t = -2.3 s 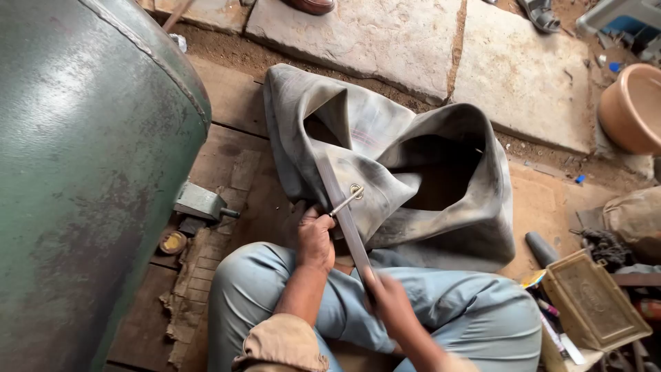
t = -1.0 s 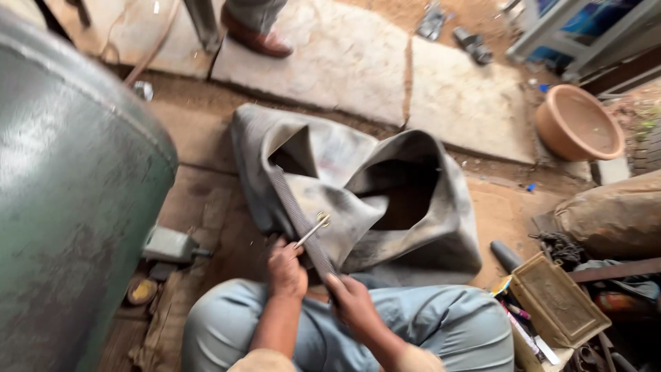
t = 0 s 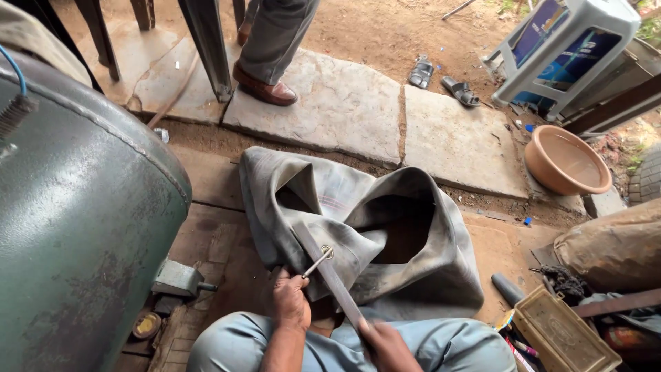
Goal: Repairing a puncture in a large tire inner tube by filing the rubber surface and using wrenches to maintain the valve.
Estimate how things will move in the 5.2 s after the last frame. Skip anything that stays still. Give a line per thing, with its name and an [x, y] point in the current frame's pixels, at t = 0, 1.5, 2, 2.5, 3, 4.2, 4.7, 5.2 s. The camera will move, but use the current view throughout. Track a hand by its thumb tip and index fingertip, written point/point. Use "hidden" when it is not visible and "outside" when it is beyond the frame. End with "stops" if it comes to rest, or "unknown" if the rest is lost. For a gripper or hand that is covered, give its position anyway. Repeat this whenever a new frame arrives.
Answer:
flat metal file: [333, 281] [321, 264] [350, 311] [346, 294] [318, 243] [312, 234] [325, 264] [340, 309]
left hand: [304, 279]/[303, 259] [305, 281]/[304, 271] [306, 281]/[307, 270] [305, 279]/[305, 273] [306, 282]/[305, 273] [316, 286]/[315, 264] stops
right hand: [362, 321]/[364, 345] [351, 307]/[352, 331] [382, 356]/outside [382, 341]/[385, 367] [351, 286]/[351, 306] [343, 276]/[340, 295] [351, 316]/[351, 339] [370, 361]/outside

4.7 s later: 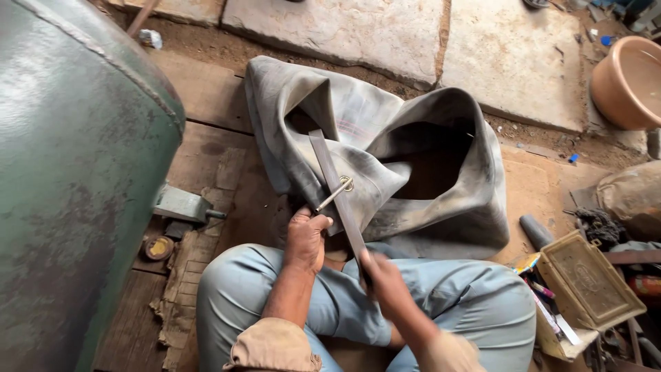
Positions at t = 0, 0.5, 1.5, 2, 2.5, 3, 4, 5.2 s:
flat metal file: [340, 199] [353, 246] [403, 202] [387, 217] [381, 209] [382, 201] [384, 208] hidden
gray rubber inner tube: [376, 162] [374, 162] [381, 152] [380, 136] [384, 146] [395, 164] [384, 166] [389, 171]
left hand: [330, 222]/[330, 205] [331, 223]/[330, 204] [305, 194]/[316, 192] [307, 194]/[325, 195] [303, 193]/[319, 191] [315, 196]/[321, 197] [337, 218]/[330, 203] [327, 210]/[329, 197]
right hand: [365, 255]/[363, 277] [382, 298]/[382, 319] [409, 255]/[400, 268] [393, 264]/[390, 279] [390, 248]/[386, 265] [393, 245]/[393, 263] [390, 249]/[381, 272] unknown

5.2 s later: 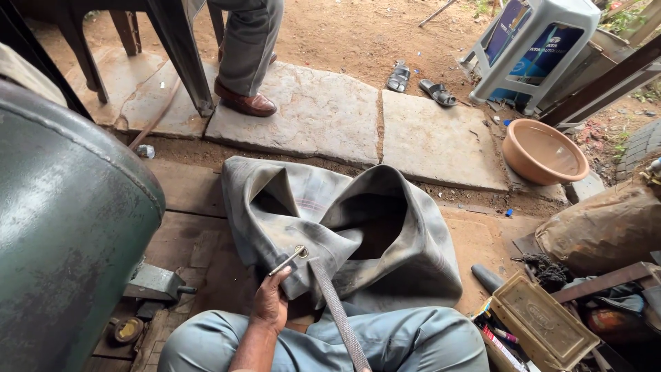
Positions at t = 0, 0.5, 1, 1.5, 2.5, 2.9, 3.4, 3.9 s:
flat metal file: hidden hidden [329, 315] [338, 316] [305, 272] [312, 280] stops

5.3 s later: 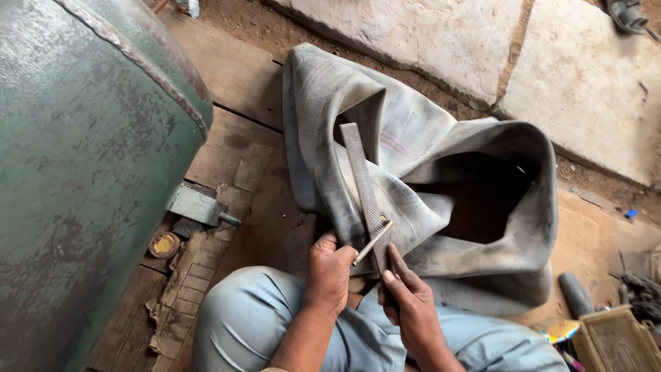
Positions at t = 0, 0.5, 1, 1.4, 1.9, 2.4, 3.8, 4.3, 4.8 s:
flat metal file: [367, 202] [363, 216] [385, 277] [379, 237] [359, 195] [360, 213] [362, 199] [355, 210] [381, 270]
gray rubber inner tube: [415, 186] [414, 189] [412, 185] [412, 186] [412, 188] [417, 193] [418, 200] [418, 201] [424, 204]
left hand: [354, 251]/[361, 234] [353, 251]/[360, 235] [355, 252]/[362, 234] [356, 250]/[360, 234] [352, 249]/[356, 235] [351, 248]/[353, 237] [350, 248]/[354, 233] stops
right hand: [389, 280]/[389, 253] [385, 293]/[386, 266] [409, 352]/[408, 324] [400, 304]/[400, 279] [381, 269]/[382, 244] [380, 287]/[381, 261] [380, 276]/[384, 245] [378, 282]/[379, 254] [404, 338]/[399, 307]

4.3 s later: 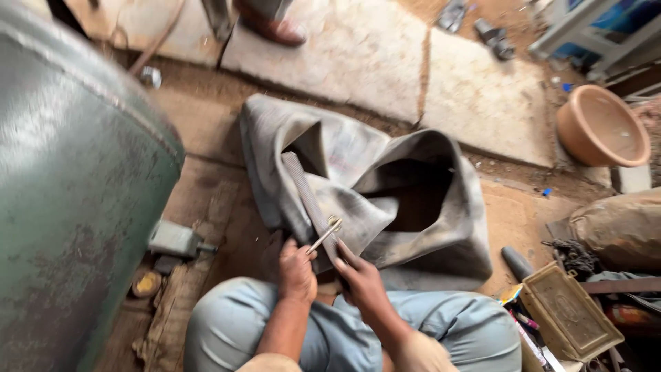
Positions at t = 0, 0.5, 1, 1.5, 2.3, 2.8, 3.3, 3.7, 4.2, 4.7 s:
flat metal file: [313, 212] [345, 261] [347, 254] [346, 244] [346, 238] [345, 238] [349, 255] [326, 233] [344, 274] [347, 265]
gray rubber inner tube: [364, 196] [370, 199] [380, 201] [376, 195] [376, 183] [377, 196] [369, 203] [363, 197] stops
left hand: [312, 246]/[311, 229] [313, 245]/[314, 233] [312, 247]/[313, 238] [315, 248]/[318, 241] [330, 246]/[330, 231] [331, 250]/[330, 231] [316, 242]/[313, 232] [317, 244]/[317, 234] [316, 244]/[316, 230] [312, 245]/[311, 230]
right hand: [341, 266]/[340, 247] [373, 313]/[367, 291] [380, 295]/[370, 294] [380, 284]/[378, 299] [379, 275]/[377, 287] [375, 275]/[373, 288] [379, 312]/[375, 285] [352, 292]/[351, 269] [372, 324]/[370, 302] [378, 309]/[375, 289]

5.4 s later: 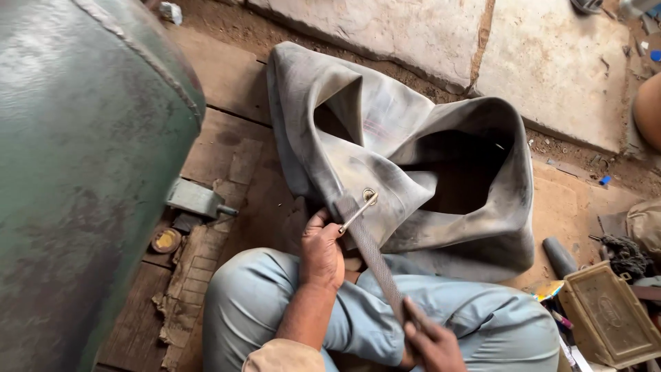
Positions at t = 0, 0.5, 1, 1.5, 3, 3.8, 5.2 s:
flat metal file: [374, 265] [362, 217] [345, 172] [347, 209] [347, 186] [374, 239] [376, 263]
gray rubber inner tube: [399, 168] [401, 169] [404, 171] [404, 174] [407, 184] [412, 185] [400, 181]
left hand: [340, 226]/[341, 206] [337, 224]/[339, 204] [337, 222]/[341, 206] [338, 223]/[343, 206] [339, 231]/[340, 222] [349, 239]/[350, 225] [350, 238]/[350, 230]
right hand: [396, 308]/[393, 285] [388, 277]/[387, 254] [369, 239]/[370, 216] [372, 269]/[372, 245] [373, 252]/[373, 227] [403, 298]/[398, 272] [404, 322]/[402, 297]

